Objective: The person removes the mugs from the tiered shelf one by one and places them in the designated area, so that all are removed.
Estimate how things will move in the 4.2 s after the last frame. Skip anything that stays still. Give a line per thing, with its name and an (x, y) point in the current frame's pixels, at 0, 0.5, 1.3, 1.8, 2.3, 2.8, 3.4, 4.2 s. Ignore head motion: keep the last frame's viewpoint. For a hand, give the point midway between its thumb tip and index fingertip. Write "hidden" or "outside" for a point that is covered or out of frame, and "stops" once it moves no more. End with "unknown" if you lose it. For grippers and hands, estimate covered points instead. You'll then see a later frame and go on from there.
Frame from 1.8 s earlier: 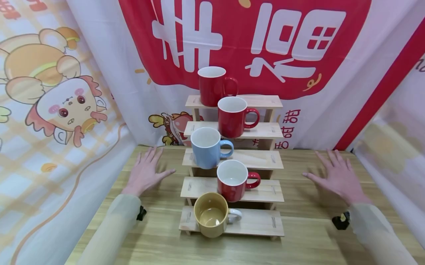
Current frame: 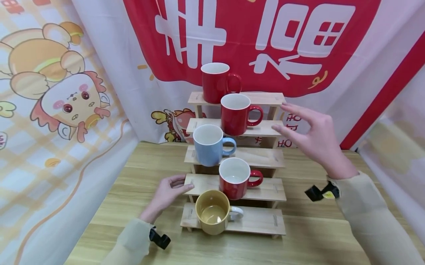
red mug: (216, 82) (216, 82) (215, 82) (215, 82) (226, 81) (267, 77) (314, 85) (322, 119)
right hand: (273, 117) (252, 79) (226, 77) (227, 77) (239, 76) (281, 70) (334, 80) (335, 120)

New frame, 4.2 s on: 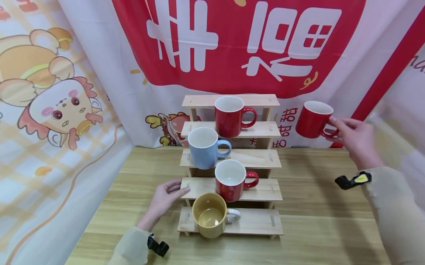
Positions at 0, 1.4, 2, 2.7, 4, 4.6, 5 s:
red mug: (314, 119) (292, 153) (293, 155) (287, 158) stops
right hand: (326, 120) (297, 153) (295, 158) (302, 144) (262, 119) (247, 109) (241, 109)

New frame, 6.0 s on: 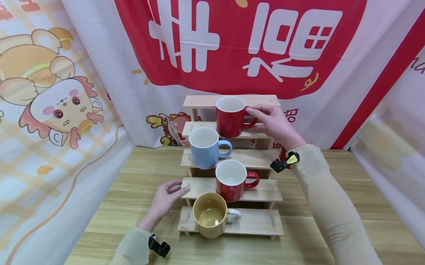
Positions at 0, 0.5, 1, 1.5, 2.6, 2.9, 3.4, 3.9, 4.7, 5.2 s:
red mug: (230, 117) (237, 117) (265, 117) (288, 117) (330, 129) (332, 135) (333, 144) (332, 155) (323, 159) (323, 158)
right hand: (242, 110) (251, 110) (281, 111) (304, 113) (347, 129) (349, 136) (346, 146) (342, 157) (330, 160) (328, 160)

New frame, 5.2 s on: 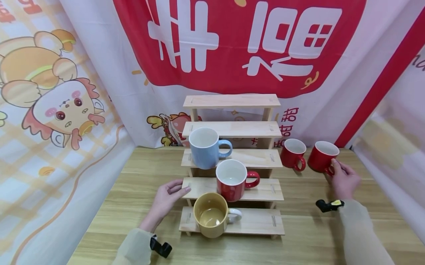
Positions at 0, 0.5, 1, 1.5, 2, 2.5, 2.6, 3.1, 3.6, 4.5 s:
right hand: (329, 159) (328, 161) (335, 161) (339, 146) (319, 138) (282, 136) (273, 137) (235, 145) (219, 142) (218, 143)

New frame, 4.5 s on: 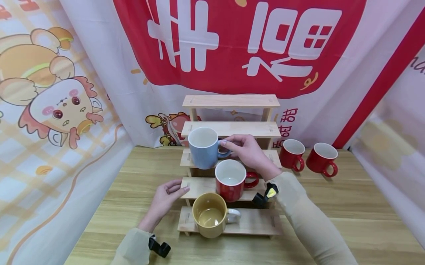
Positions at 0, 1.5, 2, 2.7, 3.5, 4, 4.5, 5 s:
light blue mug: (204, 148) (228, 135) (252, 132) (283, 135) (333, 135) (353, 138) (362, 143) (372, 147)
right hand: (217, 143) (245, 132) (268, 131) (301, 136) (351, 140) (370, 143) unknown

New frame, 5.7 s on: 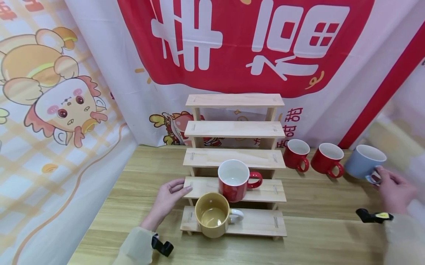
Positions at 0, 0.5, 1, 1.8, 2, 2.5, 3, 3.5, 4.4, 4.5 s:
right hand: (372, 167) (364, 166) (360, 169) (366, 151) (354, 146) (314, 142) (276, 155) (254, 172) (246, 175) (246, 175)

